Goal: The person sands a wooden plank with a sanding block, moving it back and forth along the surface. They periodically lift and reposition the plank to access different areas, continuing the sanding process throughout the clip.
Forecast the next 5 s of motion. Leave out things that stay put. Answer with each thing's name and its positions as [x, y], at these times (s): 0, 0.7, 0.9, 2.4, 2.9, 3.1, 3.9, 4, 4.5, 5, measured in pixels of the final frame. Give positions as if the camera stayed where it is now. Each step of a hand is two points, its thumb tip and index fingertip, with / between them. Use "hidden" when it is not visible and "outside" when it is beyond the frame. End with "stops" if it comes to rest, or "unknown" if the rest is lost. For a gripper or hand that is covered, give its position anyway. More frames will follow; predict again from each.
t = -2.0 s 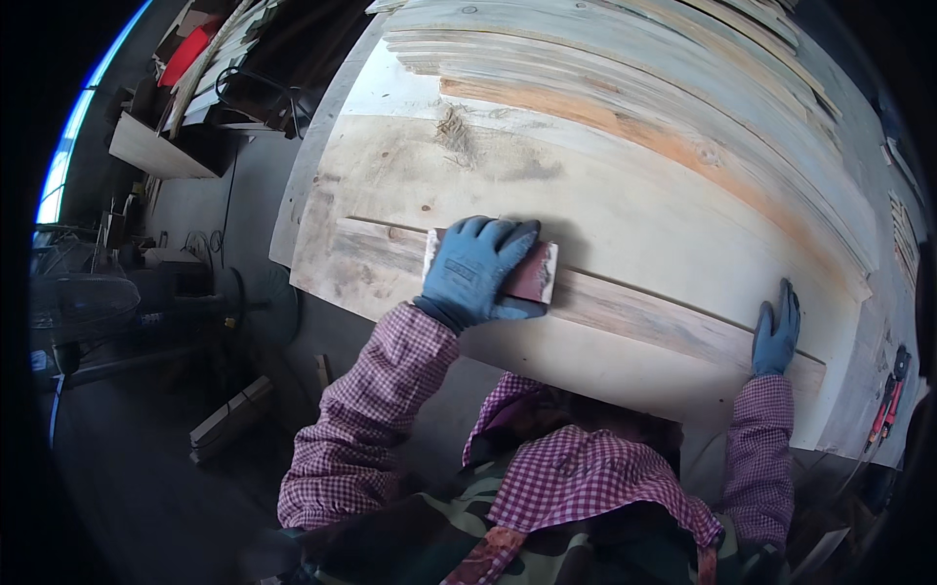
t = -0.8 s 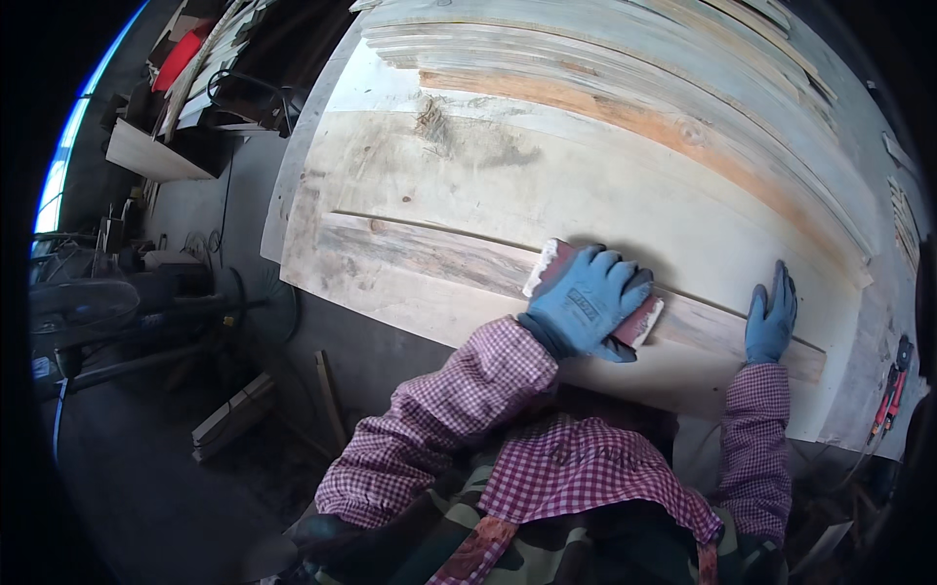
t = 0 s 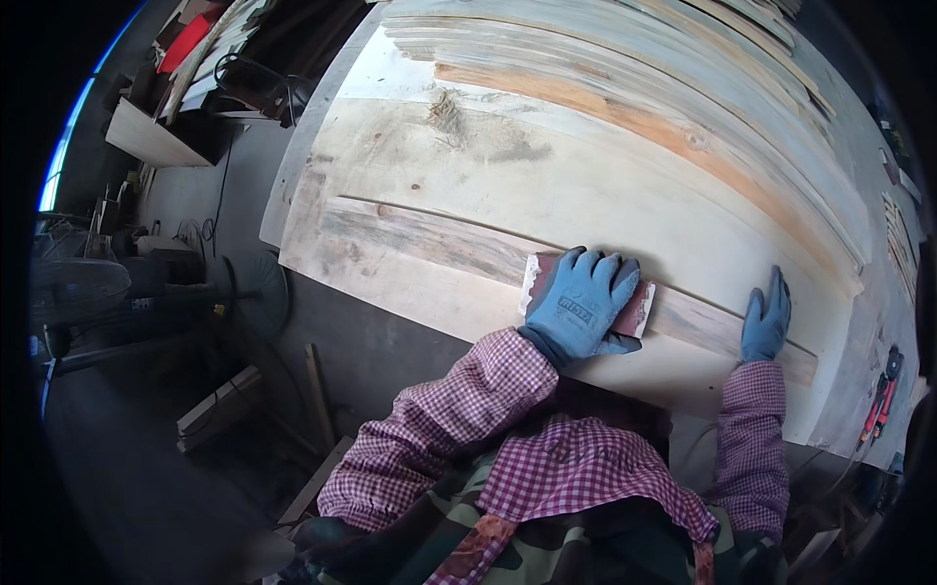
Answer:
maroon sanding block: [589, 295] [659, 312] [541, 276] [495, 248] [586, 271] [471, 227] [507, 242] [437, 224] [704, 313] [413, 219]
long narrow wooden plank: [577, 278] [583, 283] [588, 287] [578, 282] [573, 274] [575, 277] [601, 291] [604, 294] [606, 293] [591, 284]
left hand: [635, 347]/[634, 263] [686, 361]/[689, 292] [589, 320]/[582, 230] [547, 284]/[532, 199] [608, 333]/[630, 261] [514, 272]/[516, 189] [546, 275]/[538, 196] [470, 245]/[446, 180] [722, 362]/[737, 294] [453, 225]/[407, 172]
right hand: [757, 291]/[776, 269] [756, 290]/[774, 268] [760, 293]/[777, 271] [764, 296]/[780, 274] [764, 293]/[781, 270] [765, 295]/[783, 274] [780, 314]/[796, 291] [787, 329]/[805, 310] [778, 327]/[795, 309] [695, 350]/[716, 297]

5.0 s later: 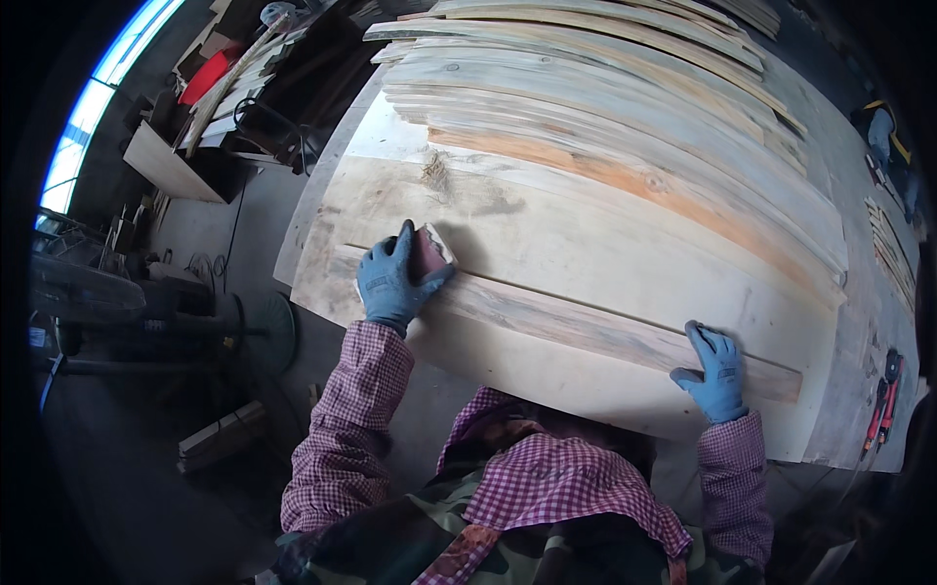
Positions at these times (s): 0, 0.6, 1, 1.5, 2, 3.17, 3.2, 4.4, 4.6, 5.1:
maroon sanding block: [410, 265] [357, 238] [392, 271] [456, 265] [576, 328] [520, 291] [542, 306] [493, 271] [582, 300] [392, 212]
long narrow wooden plank: [571, 322] [542, 294] [548, 311] [552, 311] [549, 314] [555, 300] [554, 300] [556, 311] [549, 302] [530, 288]
left hand: [444, 270]/[405, 223] [389, 230]/[337, 208] [433, 262]/[373, 230] [508, 273]/[462, 212] [620, 363]/[596, 285] [562, 300]/[523, 233] [597, 326]/[564, 246] [520, 303]/[524, 247] [612, 351]/[621, 283] [426, 227]/[404, 169]
right hand: [674, 378]/[690, 326] [674, 365]/[691, 349] [674, 381]/[681, 359] [675, 379]/[682, 357] [674, 384]/[678, 359] [671, 366]/[684, 350] [671, 365]/[685, 350] [671, 370]/[680, 354] [674, 367]/[682, 353] [679, 370]/[691, 355]

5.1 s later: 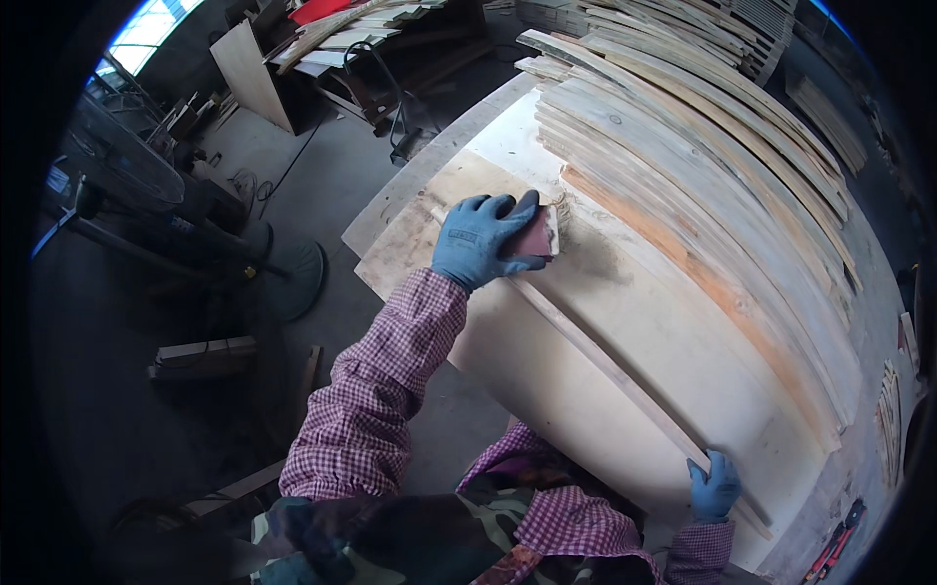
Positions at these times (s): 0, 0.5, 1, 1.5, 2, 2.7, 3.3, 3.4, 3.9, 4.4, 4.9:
maroon sanding block: [507, 234] [600, 351] [432, 199] [436, 205] [676, 441] [671, 391] [515, 271] [569, 314] [508, 257] [572, 294] [524, 273]
long narrow wooden plank: [589, 348] [592, 343] [586, 343] [590, 359] [607, 381] [622, 396] [614, 388] [615, 386] [615, 379] [616, 370] [622, 358]
left hand: [533, 262]/[536, 197] [634, 375]/[636, 308] [471, 202]/[434, 171] [474, 214]/[444, 174] [674, 473]/[718, 432] [676, 427]/[707, 374] [556, 306]/[537, 260] [602, 340]/[582, 305] [545, 292]/[543, 242] [599, 330]/[605, 276] [560, 305]/[554, 234]
right hand: [691, 465]/[706, 456] [691, 459]/[706, 452] [693, 459]/[707, 454] [687, 464]/[700, 454] [682, 469]/[698, 456] [722, 495]/[737, 492] [720, 495]/[736, 493] [721, 493]/[737, 491] [723, 491]/[738, 488] [728, 493]/[743, 489] [729, 495]/[744, 492]

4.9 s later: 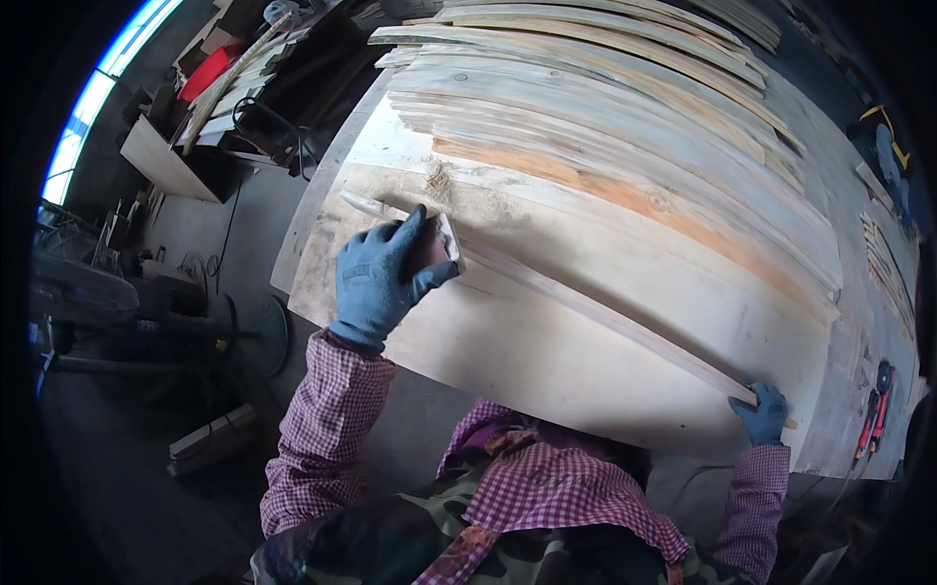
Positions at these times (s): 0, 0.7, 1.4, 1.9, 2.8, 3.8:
maroon sanding block: [407, 254] [460, 326] [460, 326] [460, 326] [387, 226] [592, 289]
long narrow wooden plank: [571, 300] [577, 300] [575, 307] [561, 302] [575, 305] [596, 311]
left hand: [454, 270]/[423, 208] [499, 266]/[505, 260] [518, 261]/[515, 256] [427, 189]/[435, 166] [411, 238]/[381, 189] [602, 311]/[603, 256]

